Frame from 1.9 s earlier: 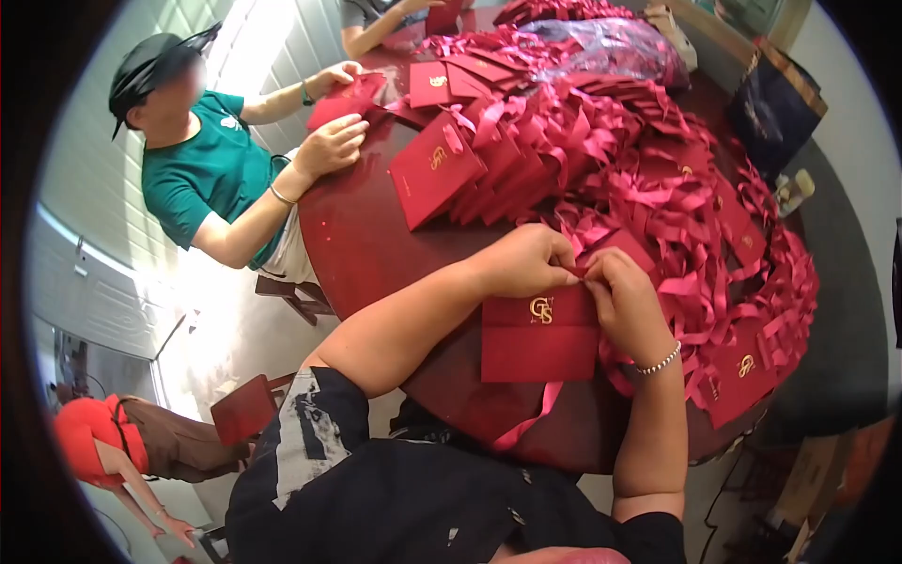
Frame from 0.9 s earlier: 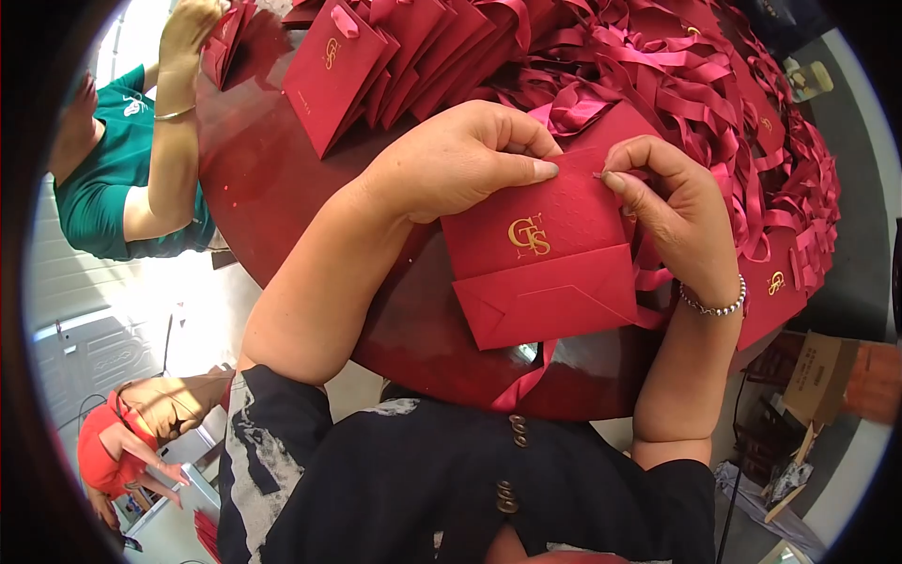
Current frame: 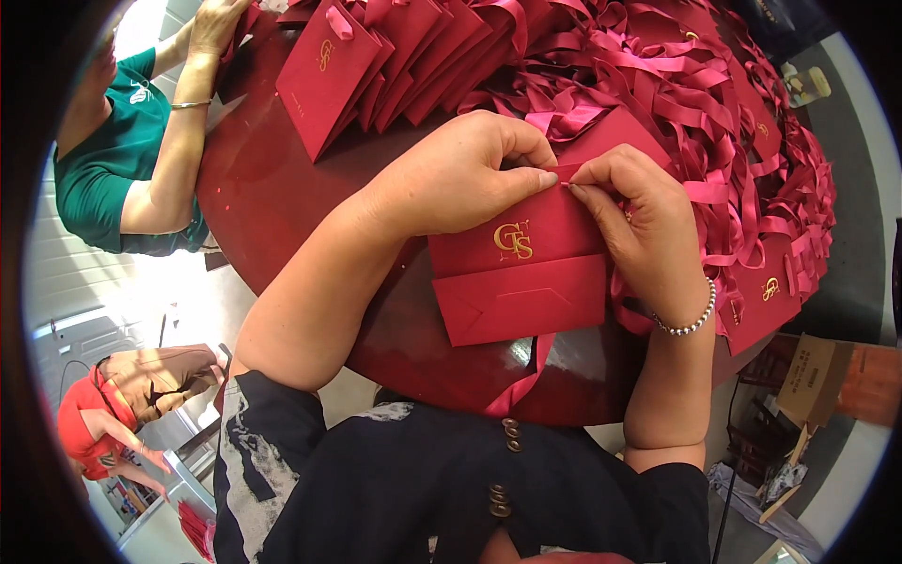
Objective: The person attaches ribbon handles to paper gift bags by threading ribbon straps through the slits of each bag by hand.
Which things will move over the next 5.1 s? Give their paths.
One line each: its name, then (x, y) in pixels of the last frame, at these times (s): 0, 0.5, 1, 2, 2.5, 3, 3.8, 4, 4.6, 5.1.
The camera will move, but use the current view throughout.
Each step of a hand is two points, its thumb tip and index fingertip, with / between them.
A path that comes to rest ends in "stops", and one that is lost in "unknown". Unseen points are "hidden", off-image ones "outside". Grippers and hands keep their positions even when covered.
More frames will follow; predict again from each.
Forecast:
red paper gift bag: (517, 258) (512, 264) (512, 277) (518, 278) (511, 289) (528, 277) (528, 266) (524, 268) (525, 276) (518, 278)
pink ribbon strap: (626, 299) (621, 298) (623, 301) (625, 320) (617, 316) (645, 288) (638, 315) (632, 315) (638, 323) (567, 200)
left hand: (550, 181)/(544, 182) (553, 195)/(549, 189) (552, 199)/(552, 189) (551, 203)/(550, 192) (551, 207)/(553, 197) (546, 177)/(551, 174) (556, 183)/(561, 186) stops
right hand: (583, 190)/(586, 182) (587, 201)/(590, 193) (591, 208)/(586, 189) (594, 206)/(590, 187) (581, 214)/(575, 197) (604, 197)/(602, 188) (602, 200)/(600, 191) (595, 204)/(595, 195) (588, 202)/(587, 196) (581, 206)/(579, 201)

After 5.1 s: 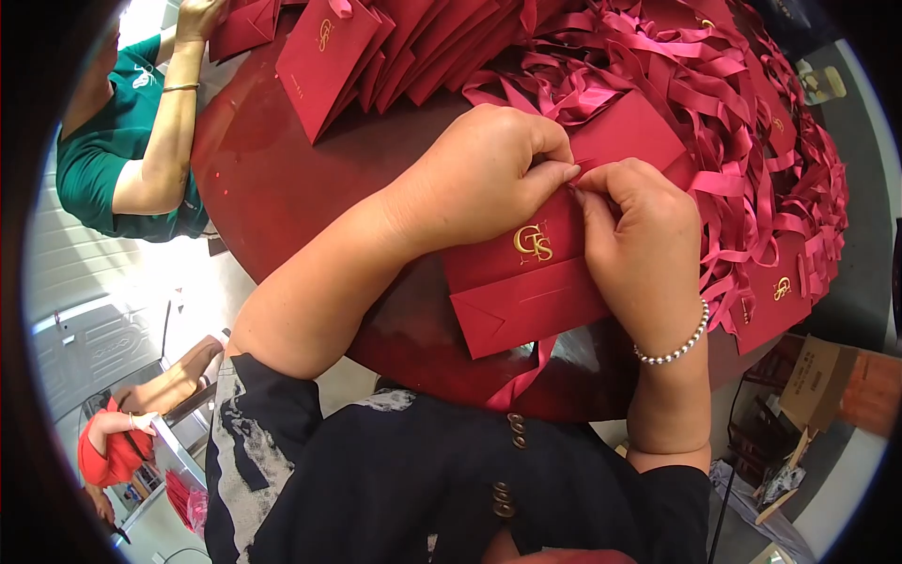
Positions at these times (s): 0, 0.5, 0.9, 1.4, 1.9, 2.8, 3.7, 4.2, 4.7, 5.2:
red paper gift bag: (524, 265) (528, 267) (521, 262) (537, 268) (510, 331) (485, 329) (514, 223) (535, 232) (569, 229) (587, 240)
pink ribbon strap: (578, 185) (585, 192) (592, 199) (600, 208) (606, 313) (593, 306) (589, 181) (633, 153) (674, 157) (652, 149)
left hand: (565, 173)/(558, 168) (560, 168)/(563, 162) (557, 165)/(559, 160) (560, 194)/(575, 180) (564, 281)/(585, 272) (566, 291)/(576, 284) (535, 135)/(542, 131) (538, 118)/(549, 116) (527, 184)/(525, 153) (553, 178)/(564, 164)
right hand: (593, 192)/(590, 186) (587, 185)/(588, 178) (577, 178)/(579, 175) (595, 202)/(595, 181) (598, 278)/(583, 254) (597, 188)/(595, 189) (607, 225)/(617, 189) (795, 170)/(769, 79) (768, 140)/(750, 117) (635, 160)/(645, 170)

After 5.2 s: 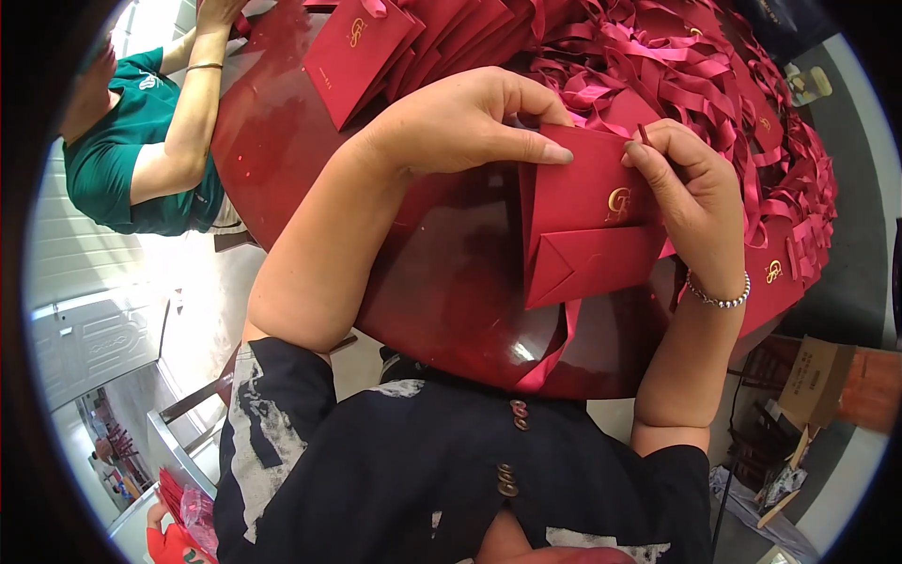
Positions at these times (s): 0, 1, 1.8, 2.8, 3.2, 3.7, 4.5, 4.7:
red paper gift bag: (589, 219) (571, 218) (550, 220) (570, 207) (560, 215) (588, 250) (592, 281) (591, 281)
pink ribbon strap: (643, 138) (589, 157) hidden (584, 148) (568, 158) (593, 255) (612, 314) (615, 307)
left hand: (558, 164)/(567, 153) (554, 144)/(554, 149) (550, 158)/(555, 148) (549, 146)/(551, 138) (552, 148)/(555, 136) (559, 204)/(577, 186) (563, 236)/(579, 221) (561, 231)/(578, 219)
right hand: (629, 148)/(638, 158) (602, 166)/(602, 156) (579, 176)/(581, 164) (599, 156)/(600, 149) (580, 166)/(588, 159) (632, 195)/(625, 177) (603, 222)/(599, 211) (605, 221)/(607, 211)

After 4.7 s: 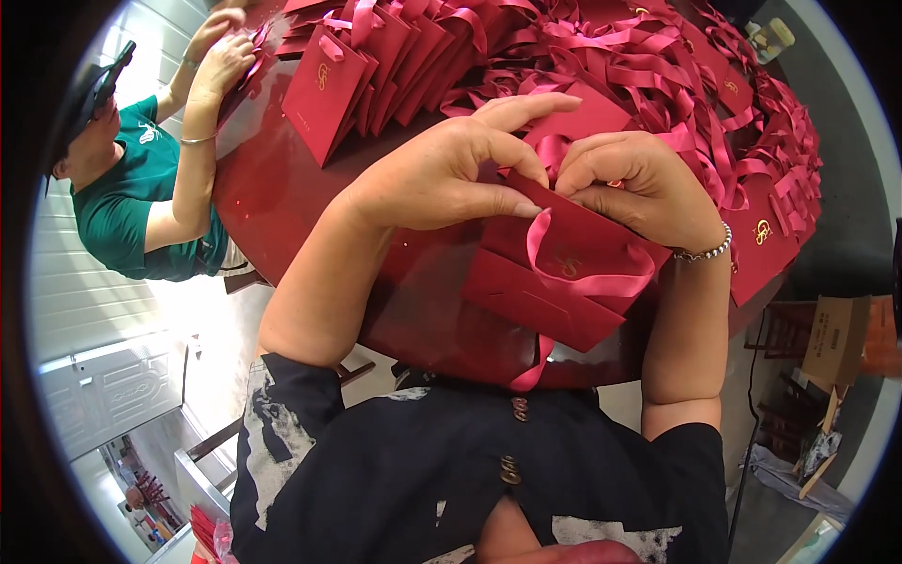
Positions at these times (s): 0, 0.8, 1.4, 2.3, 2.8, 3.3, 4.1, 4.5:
red paper gift bag: (561, 265) (528, 274) (540, 251) (825, 233) (736, 228) (728, 207) (759, 215) (759, 215)
red paper gift bag: (595, 116) (595, 116) (595, 116) (595, 116) (595, 116) (488, 109) (502, 136) (499, 132)
pink ribbon strap: (589, 286) (552, 276) (560, 212) (865, 230) (770, 209) (769, 195) (788, 194) (788, 194)
heap of pink ribbons: (655, 85) (655, 85) (655, 85) (655, 85) (656, 94) (624, 91) (655, 145) (655, 145)
left hand: (524, 223)/(536, 208) (521, 220)/(528, 207) (531, 192)/(522, 187) (559, 198)/(569, 168) (679, 259)/(714, 199) (563, 145)/(595, 114) (492, 299)/(545, 291) (499, 166)/(477, 101)
right hand: (566, 207)/(565, 197) (533, 209)/(534, 209) (590, 115)/(590, 113) (855, 267)/(860, 247) (758, 235)/(790, 233) (737, 211)/(775, 199) (614, 236)/(596, 228) (652, 229)/(649, 222)

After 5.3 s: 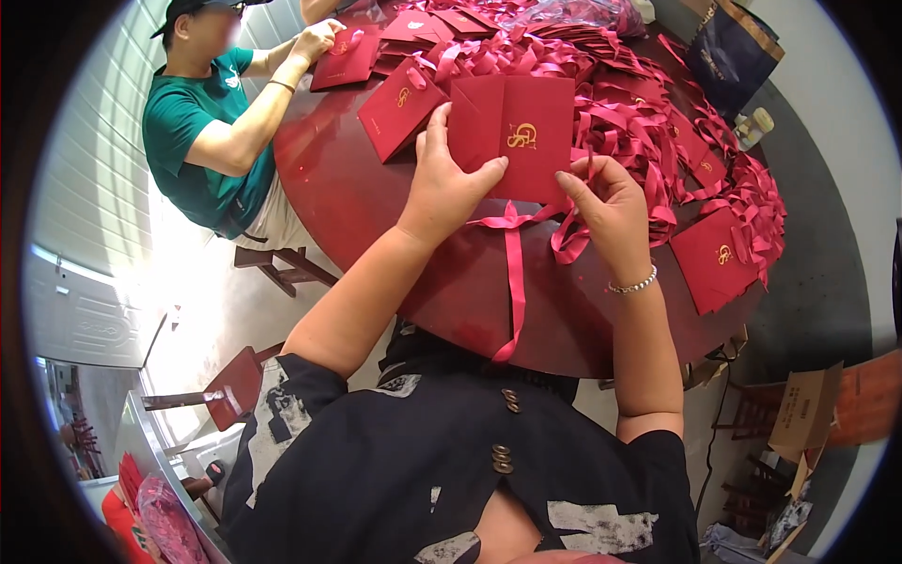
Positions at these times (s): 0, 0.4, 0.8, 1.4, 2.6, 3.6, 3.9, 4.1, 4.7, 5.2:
red paper gift bag: (513, 137) (527, 159) (549, 159) (495, 178) (478, 193) (487, 184) (489, 184) (488, 187) (485, 190) (484, 193)
pink ribbon strap: (569, 240) (568, 242) (567, 231) (581, 226) (562, 215) (571, 217) (570, 215) (568, 217) (560, 227) (560, 233)
left hand: (501, 163)/(450, 108) (512, 185)/(469, 132) (528, 161)/(548, 91) (507, 144)/(498, 131) (487, 158)/(482, 158) (493, 157)/(496, 156) stops
right hand: (566, 174)/(570, 172) (570, 194)/(570, 187) (574, 179)/(574, 168) (586, 142)/(581, 131) (542, 147)/(533, 141) (531, 160)/(528, 154) (528, 159)/(526, 153) (524, 158)/(522, 151) (519, 162)/(519, 156) (517, 162)/(518, 156)

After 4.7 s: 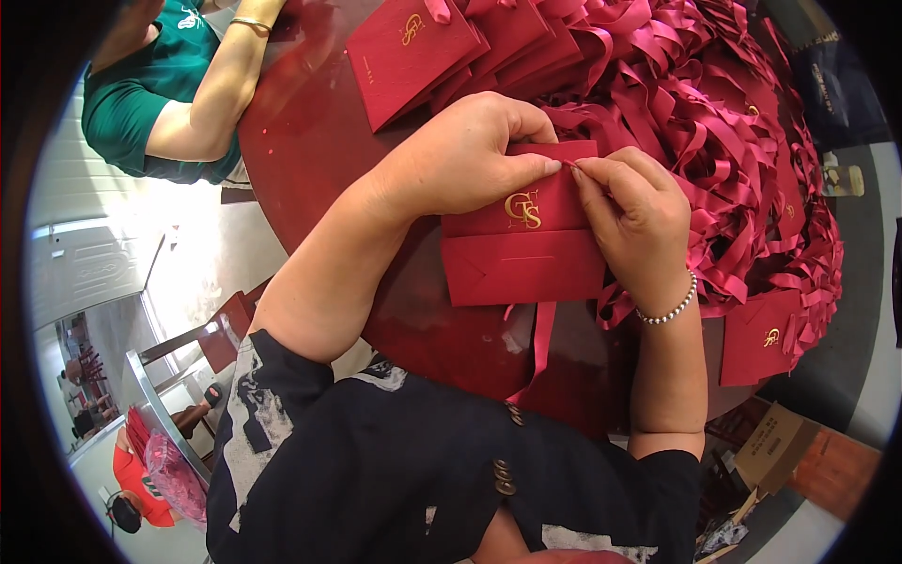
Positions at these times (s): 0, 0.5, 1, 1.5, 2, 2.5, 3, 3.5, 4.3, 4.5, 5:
red paper gift bag: (521, 230) (519, 233) (513, 242) (512, 240) (509, 248) (518, 249) (533, 223) (535, 234) (525, 243) (515, 254) (507, 323)
pink ribbon strap: (615, 302) (611, 303) (616, 301) (610, 311) (602, 322) (606, 318) (615, 306) (634, 289) (612, 319) stops
left hand: (549, 170)/(544, 162) (545, 166)/(547, 156) (541, 177)/(537, 169) (548, 175)/(541, 167) (547, 170)/(550, 160) (553, 173)/(552, 168) (540, 146)/(547, 136) (548, 149)/(560, 145) (549, 172)/(563, 156) (543, 193)/(558, 176) (556, 288)/(578, 281)
right hand: (583, 174)/(587, 167) (580, 170)/(584, 163) (581, 183)/(586, 179) (577, 179)/(580, 176) (569, 186)/(572, 177) (577, 183)/(577, 181) (593, 163)/(592, 154) (597, 164)/(594, 154) (572, 184)/(577, 178) (576, 197)/(580, 192) (585, 258)/(572, 251)

